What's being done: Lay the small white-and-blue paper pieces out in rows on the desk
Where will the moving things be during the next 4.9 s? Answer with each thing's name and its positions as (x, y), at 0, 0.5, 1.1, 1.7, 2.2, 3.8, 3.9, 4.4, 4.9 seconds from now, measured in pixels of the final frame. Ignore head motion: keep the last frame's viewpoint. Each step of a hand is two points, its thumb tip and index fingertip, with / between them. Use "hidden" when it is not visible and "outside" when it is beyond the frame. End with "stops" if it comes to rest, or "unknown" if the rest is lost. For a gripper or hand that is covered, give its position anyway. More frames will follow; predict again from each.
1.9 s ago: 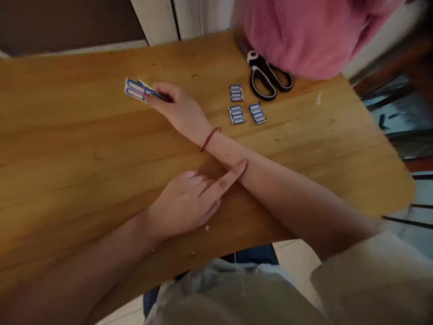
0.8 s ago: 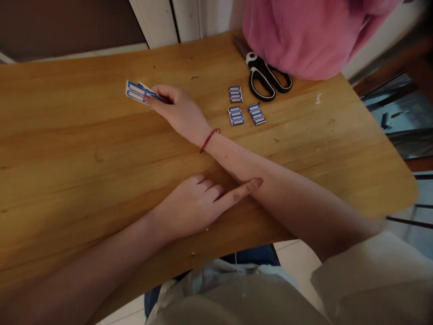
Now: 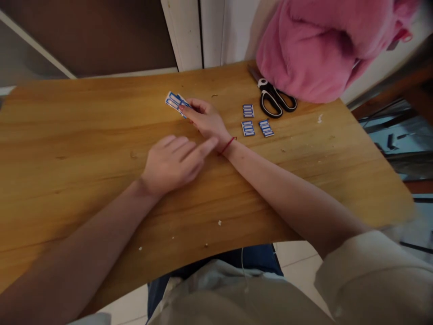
long white-and-blue paper strip stack: (178, 105) (172, 114) (175, 126) (174, 124) (175, 123) hidden (239, 90) stops
left hand: (201, 155)/(216, 139) (161, 113)/(167, 112) (166, 118)/(164, 135) (166, 119)/(164, 135) (173, 124)/(173, 128) (166, 125)/(167, 113) (164, 125)/(165, 113) (168, 125)/(165, 109) (172, 126)/(174, 106)
right hand: (178, 104)/(183, 114) (176, 116)/(176, 122) (179, 128)/(180, 130) stops

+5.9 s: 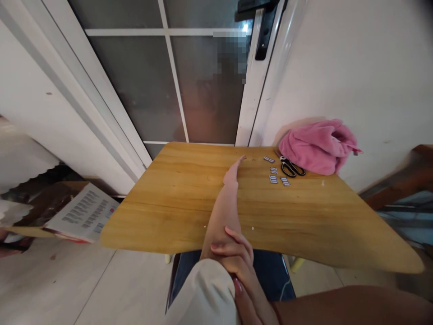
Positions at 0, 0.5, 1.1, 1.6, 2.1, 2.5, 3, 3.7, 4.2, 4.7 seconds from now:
left hand: (247, 168)/(248, 158) (225, 165)/(235, 155) (231, 161)/(238, 153) (228, 163)/(236, 154) (232, 163)/(233, 154) (210, 162)/(207, 153) (193, 156)/(199, 152) (196, 156)/(202, 152) (201, 155)/(206, 154) (203, 155)/(206, 154)
right hand: (230, 278)/(211, 269) (235, 201)/(221, 206) (233, 198)/(220, 204) (235, 192)/(224, 195) (263, 166)/(255, 161) (282, 162)/(275, 160) (283, 167)/(279, 162) (268, 169)/(271, 158) (258, 171)/(265, 159) (257, 170)/(265, 158)

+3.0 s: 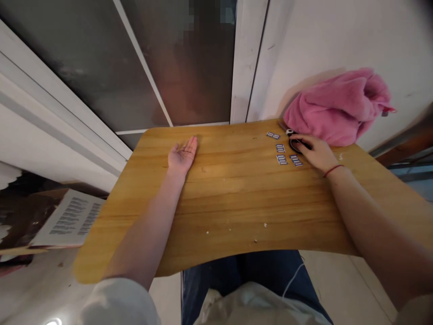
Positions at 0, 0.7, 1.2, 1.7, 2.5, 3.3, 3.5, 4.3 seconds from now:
long white-and-blue paper strip stack: (273, 135) (273, 135) (273, 135) (273, 135) (265, 139) (214, 171) stops
left hand: (180, 144)/(187, 137) (183, 143)/(189, 138) (189, 141)/(195, 139) (191, 141)/(195, 139) (196, 141)/(199, 137) (197, 141)/(200, 138) (199, 140)/(202, 139) (203, 142)/(206, 140)
right hand: (294, 143)/(287, 137) (275, 148)/(277, 133) (261, 152)/(268, 136) (261, 151)/(269, 133) (254, 153)/(261, 140) (264, 160)/(259, 147) (272, 168)/(273, 152) (264, 179)/(271, 159)

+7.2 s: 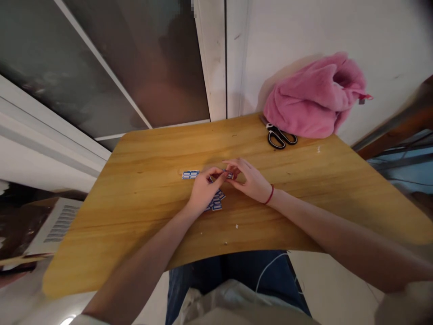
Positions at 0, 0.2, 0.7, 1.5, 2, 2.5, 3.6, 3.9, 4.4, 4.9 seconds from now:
small white-and-blue paper piece: (229, 174) (220, 169) (216, 165) (217, 168) (225, 171) (223, 170) (216, 193) hidden hidden hidden
left hand: (227, 172)/(227, 178) (219, 166)/(220, 170) (213, 163)/(215, 167) (215, 165)/(216, 167) (222, 169)/(220, 173) (221, 168)/(216, 172) (207, 172)/(205, 170) (206, 186)/(204, 178) (206, 187)/(205, 181) (205, 187)/(207, 181)
right hand: (227, 178)/(221, 163) (224, 176)/(225, 158) (221, 179)/(224, 173) (224, 180)/(221, 176) (226, 172)/(230, 165) (226, 170)/(228, 165) (216, 192)/(213, 185) (213, 200)/(209, 192) (217, 193)/(213, 185) (218, 192)/(213, 185)

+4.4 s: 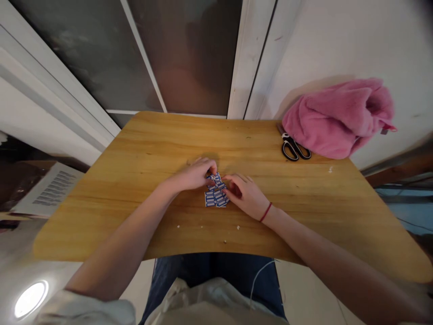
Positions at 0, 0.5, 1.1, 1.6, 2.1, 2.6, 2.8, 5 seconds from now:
left hand: (213, 182)/(213, 176) (213, 182)/(215, 176) (213, 183)/(217, 178) (212, 182)/(217, 180) (211, 184)/(217, 179) (220, 184)/(224, 174) (221, 182)/(225, 172) (232, 305)/(237, 273)
right hand: (224, 190)/(221, 181) (225, 190)/(222, 182) (225, 190)/(221, 183) (226, 190)/(222, 182) (223, 190)/(221, 184) (224, 183)/(222, 182) (228, 181)/(224, 182) (229, 183)/(220, 182)

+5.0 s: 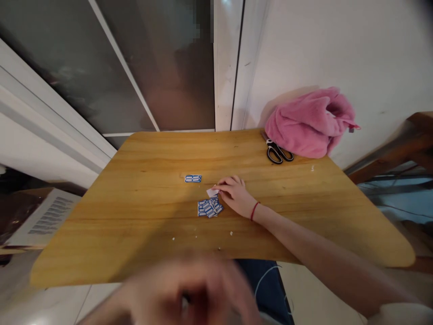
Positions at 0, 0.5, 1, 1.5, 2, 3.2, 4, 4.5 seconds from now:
long white-and-blue paper strip stack: (193, 179) (194, 178) (194, 178) (193, 178) (203, 209) (210, 205) stops
left hand: (222, 305)/(228, 276) (195, 179)/(193, 173) (196, 180)/(192, 177) (198, 179)/(195, 176) (205, 214)/(204, 209) (207, 213)/(213, 202) stops
right hand: (221, 191)/(212, 191) (222, 197)/(209, 187) (221, 195)/(209, 193) (216, 212)/(209, 210) (228, 183)/(222, 196) (223, 189)/(225, 201) (218, 202)/(229, 212) (218, 201)/(229, 210)

